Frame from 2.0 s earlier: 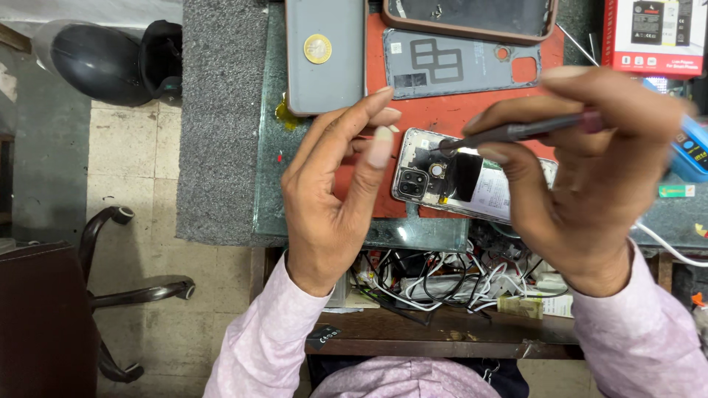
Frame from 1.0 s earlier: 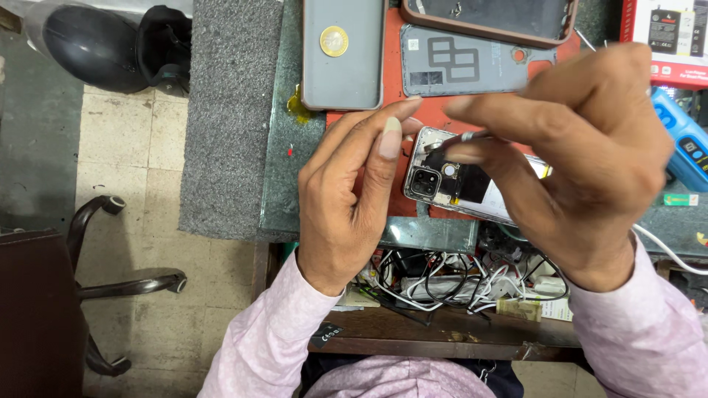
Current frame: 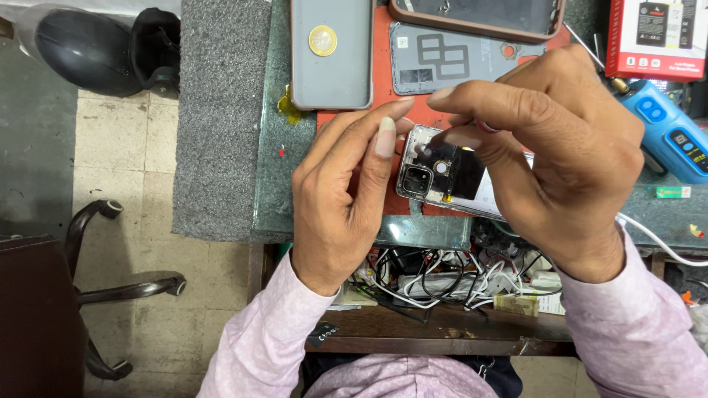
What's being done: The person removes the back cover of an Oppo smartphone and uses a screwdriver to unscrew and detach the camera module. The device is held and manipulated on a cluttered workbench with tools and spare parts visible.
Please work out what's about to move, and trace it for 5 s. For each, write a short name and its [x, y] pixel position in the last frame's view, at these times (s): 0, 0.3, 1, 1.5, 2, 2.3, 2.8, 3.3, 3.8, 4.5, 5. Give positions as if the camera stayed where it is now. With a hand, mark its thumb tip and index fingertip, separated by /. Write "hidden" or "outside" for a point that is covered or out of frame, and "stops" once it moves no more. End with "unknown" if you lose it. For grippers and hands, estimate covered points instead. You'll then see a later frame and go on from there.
precision screwdriver with red cap: [456, 133] [493, 122] [527, 146] [522, 176] [489, 207] [522, 169] [522, 168] [516, 174] outside [663, 186] [651, 184]
left hand: [386, 133]/[400, 109] [419, 154]/[415, 117] [436, 177]/[440, 155] [427, 176]/[431, 167] [410, 160]/[407, 149] [414, 173]/[406, 165] [410, 177]/[408, 164] [411, 178]/[408, 166] [457, 190]/[450, 131] [455, 179]/[453, 139] [456, 179]/[455, 141]
right hand: [458, 124]/[454, 91] [467, 133]/[518, 60] [509, 138]/[576, 105] [491, 179]/[557, 149] [469, 210]/[524, 195] [522, 172]/[575, 159] [534, 166]/[571, 161] [531, 166]/[560, 162] [680, 176]/outside [644, 181]/outside [650, 191]/[699, 157]

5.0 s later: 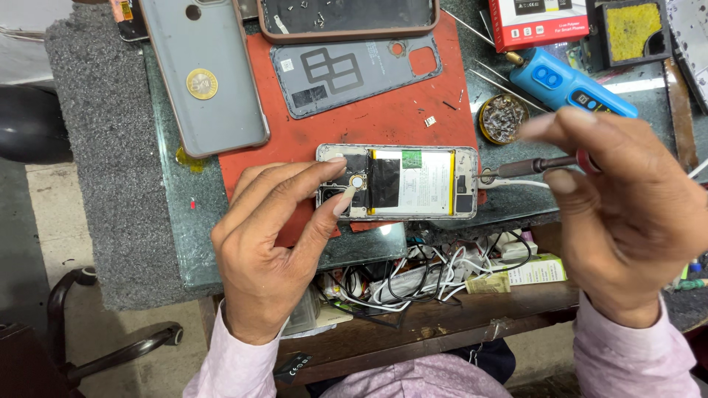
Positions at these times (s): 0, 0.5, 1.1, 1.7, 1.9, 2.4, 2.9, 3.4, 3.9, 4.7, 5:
precision screwdriver with red cap: [539, 165] [531, 172] [530, 164] [466, 156] [442, 176] [420, 214] [417, 213] [429, 195] [427, 200] [594, 181] [549, 187]
left hand: [348, 201]/[334, 164] [344, 196]/[342, 171] [345, 196]/[344, 171] [373, 227]/[358, 192] [363, 225]/[355, 197] [346, 216]/[340, 191] [322, 207]/[324, 200] [313, 208]/[312, 194] [313, 211]/[310, 202] [345, 199]/[337, 168] [345, 199]/[340, 176]
right hand: [542, 170]/[571, 130] [534, 175]/[559, 143] [532, 158]/[548, 126] [442, 147]/[505, 106] [407, 175]/[468, 134] [393, 223]/[451, 188] [401, 220]/[450, 196] [432, 201]/[470, 183] [430, 207]/[463, 189] [555, 185]/[626, 163] [544, 188]/[603, 162]

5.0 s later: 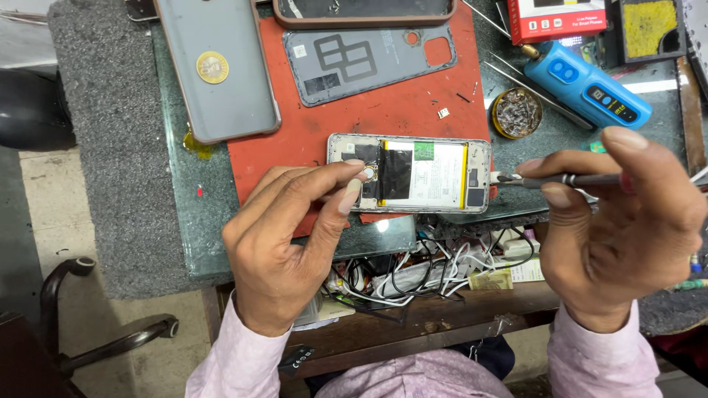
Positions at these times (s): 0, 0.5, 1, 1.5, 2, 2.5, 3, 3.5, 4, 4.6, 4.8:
precision screwdriver with red cap: [569, 179] [559, 178] [545, 183] [549, 184] [546, 183] [563, 167] [398, 70] [413, 74] hidden hidden hidden
smartphone without back cover: [409, 174] [409, 174] [409, 174] [409, 174] [409, 174] [409, 174] [407, 162] [405, 164] outside outside outside
white charging cable: [589, 198] [589, 198] [589, 198] [589, 198] [589, 198] [589, 198] [589, 198] [589, 198] outside outside outside
left hand: [356, 188]/[351, 165] [354, 187]/[350, 166] [350, 185]/[350, 170] [349, 185]/[349, 170] [350, 181]/[353, 161] [354, 184]/[352, 162] [406, 236]/[369, 139] [398, 203]/[345, 129] outside outside outside
right hand: [561, 181]/[628, 154] [547, 178]/[613, 150] [546, 196]/[579, 175] [558, 183]/[584, 164] [571, 175]/[576, 160] [561, 167]/[595, 133] [417, 77]/[426, 56] [456, 204]/[440, 153] [528, 66]/[514, 45] [517, 42]/[509, 20] [494, 78]/outside

